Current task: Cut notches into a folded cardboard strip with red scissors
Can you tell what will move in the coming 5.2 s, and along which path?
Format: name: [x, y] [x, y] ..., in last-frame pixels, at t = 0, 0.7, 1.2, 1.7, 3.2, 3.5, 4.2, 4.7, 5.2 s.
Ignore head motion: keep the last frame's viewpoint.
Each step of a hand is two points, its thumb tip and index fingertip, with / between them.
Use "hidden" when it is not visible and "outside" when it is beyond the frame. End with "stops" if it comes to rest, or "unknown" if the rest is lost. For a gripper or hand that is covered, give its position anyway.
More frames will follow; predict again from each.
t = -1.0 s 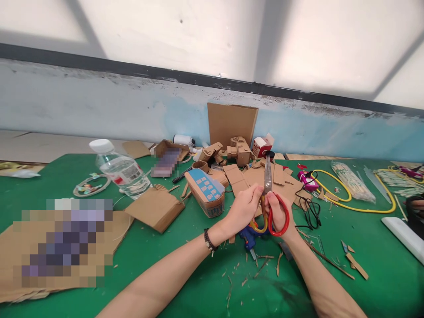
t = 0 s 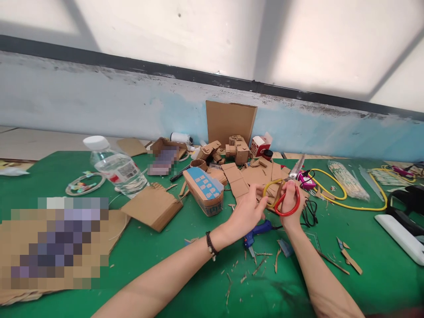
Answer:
red-handled scissors: [288, 185] [282, 186] [278, 190] [270, 193] [275, 184] [277, 184] [279, 186] [281, 188] [273, 191]
folded cardboard strip: [235, 178] [235, 178] [235, 178] [235, 178] [235, 178] [235, 178] [244, 185] [274, 166] [252, 126]
cardboard model with blue patterned top: [205, 191] [205, 191] [205, 191] [205, 191] [210, 204] [198, 190] stops
left hand: [268, 197]/[266, 193] [267, 199]/[269, 196] [262, 192]/[266, 193] [261, 191]/[260, 192] [232, 179]/[223, 169] [222, 184]/[233, 178] [250, 204]/[252, 197] [264, 205]/[269, 187] [253, 157]/[250, 161]
right hand: [293, 180]/[285, 190] [284, 180]/[277, 190] [276, 186]/[271, 196] unknown

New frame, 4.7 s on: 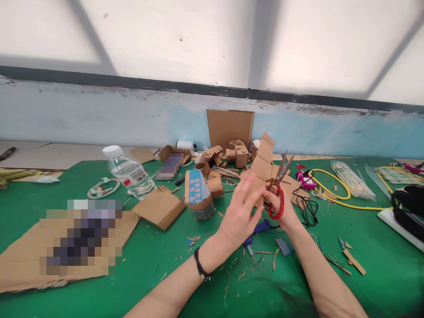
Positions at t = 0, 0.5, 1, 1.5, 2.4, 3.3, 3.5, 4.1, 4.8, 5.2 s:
red-handled scissors: [276, 187] [267, 190] [255, 197] [255, 199] [258, 200] [265, 197] [268, 197] [268, 199] [259, 207] [258, 207]
folded cardboard strip: [261, 165] [241, 131] [231, 116] [235, 121] [241, 128] [251, 145] [256, 152] [255, 162] [237, 175] [238, 178]
left hand: [259, 204]/[263, 186] [245, 159]/[245, 163] [241, 156]/[237, 153] [243, 160]/[242, 157] [247, 162]/[246, 159] [255, 172]/[256, 169] [260, 176]/[261, 173] [258, 186]/[260, 185] [237, 174]/[241, 171] [239, 177]/[243, 175]
right hand: [261, 190]/[266, 186] [261, 189]/[256, 191] [253, 196]/[243, 203] [252, 196]/[245, 205] [250, 196]/[249, 210] [260, 191]/[252, 207] [262, 188]/[254, 207] [261, 187]/[252, 202] [247, 197]/[245, 209] [247, 196]/[247, 211]

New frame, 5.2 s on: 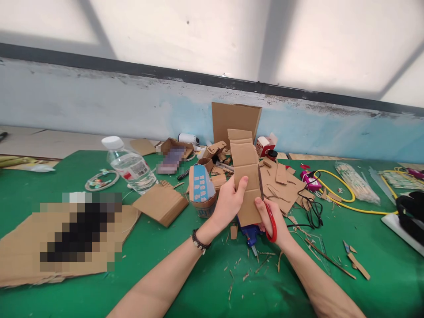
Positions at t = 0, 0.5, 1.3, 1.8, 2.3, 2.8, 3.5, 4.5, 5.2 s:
red-handled scissors: [266, 208] [268, 207] [274, 202] [281, 200] [283, 190] [305, 186] hidden [264, 204] [267, 204]
folded cardboard strip: [246, 177] [252, 182] [258, 191] [264, 198] [247, 181] [244, 176] [238, 137] [250, 142] [254, 148]
left hand: [247, 176]/[250, 174] [253, 184]/[255, 184] [259, 197]/[261, 197] [263, 200]/[265, 200] [247, 180]/[250, 173] [245, 178]/[247, 170] [242, 150]/[237, 149] [247, 155]/[243, 153] [251, 160]/[247, 158]
right hand: [255, 196]/[253, 211] [257, 194]/[249, 206] [265, 190]/[252, 195] [273, 184]/[259, 193] [268, 187]/[274, 179] [304, 178]/[281, 175] unknown

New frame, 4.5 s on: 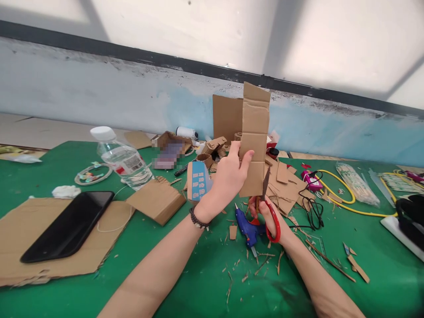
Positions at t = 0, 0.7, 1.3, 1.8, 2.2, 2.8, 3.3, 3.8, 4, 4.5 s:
red-handled scissors: [266, 205] [269, 205] [269, 208] [268, 208] [271, 207] [276, 203] [274, 206] stops
folded cardboard strip: [254, 140] [258, 145] [257, 145] [257, 149] [262, 153] [267, 167] [264, 172] [264, 172] [258, 172] [258, 185]
left hand: [251, 153]/[246, 150] [255, 158]/[250, 156] [253, 157]/[249, 156] [254, 159]/[250, 158] [258, 163]/[253, 162] [263, 172]/[258, 173] [262, 174]/[256, 177] [263, 176]/[257, 178] [265, 168]/[261, 167] [266, 169]/[264, 168]
right hand: [260, 202]/[251, 205] [261, 196]/[256, 209] [259, 196]/[255, 209] [260, 194]/[255, 211] [264, 194]/[255, 213] [267, 192]/[253, 202] [267, 192]/[253, 209] [270, 190]/[253, 211] [267, 191]/[259, 224] [261, 195]/[245, 201]

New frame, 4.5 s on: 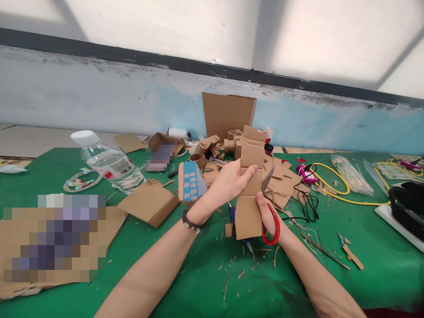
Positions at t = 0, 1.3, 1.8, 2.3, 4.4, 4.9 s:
red-handled scissors: [266, 202] [271, 199] [272, 199] [268, 202] [272, 195] [274, 195]
folded cardboard strip: [250, 182] [253, 196] [253, 196] [249, 204] [243, 220] [237, 171]
left hand: [258, 165]/[256, 164] [262, 177]/[264, 181] [266, 177]/[267, 182] [260, 168]/[261, 167] [269, 183]/[262, 198] [226, 135]/[226, 131]
right hand: [254, 191]/[239, 198] [259, 186]/[243, 192] [263, 184]/[245, 186] [257, 188]/[240, 198] [270, 183]/[258, 205] [261, 190]/[253, 189]

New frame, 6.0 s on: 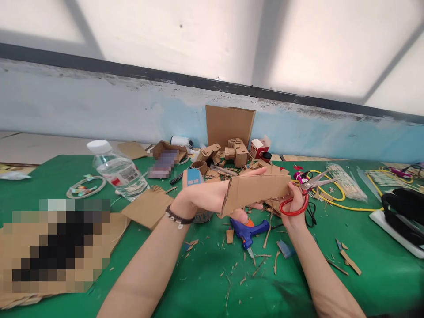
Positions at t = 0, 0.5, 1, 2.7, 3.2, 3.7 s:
red-handled scissors: [301, 191] [307, 191] [267, 199] hidden [268, 203] [271, 206]
folded cardboard strip: [255, 190] [262, 229] [248, 168] [262, 181] [257, 177] [260, 183]
left hand: [252, 171]/[252, 155] [264, 212]/[268, 201] [242, 167]/[238, 162] [260, 183]/[255, 173] [257, 180]/[251, 171] [260, 183]/[255, 174]
right hand: [289, 182]/[290, 182] [298, 179]/[292, 182] [260, 199]/[254, 196] unknown

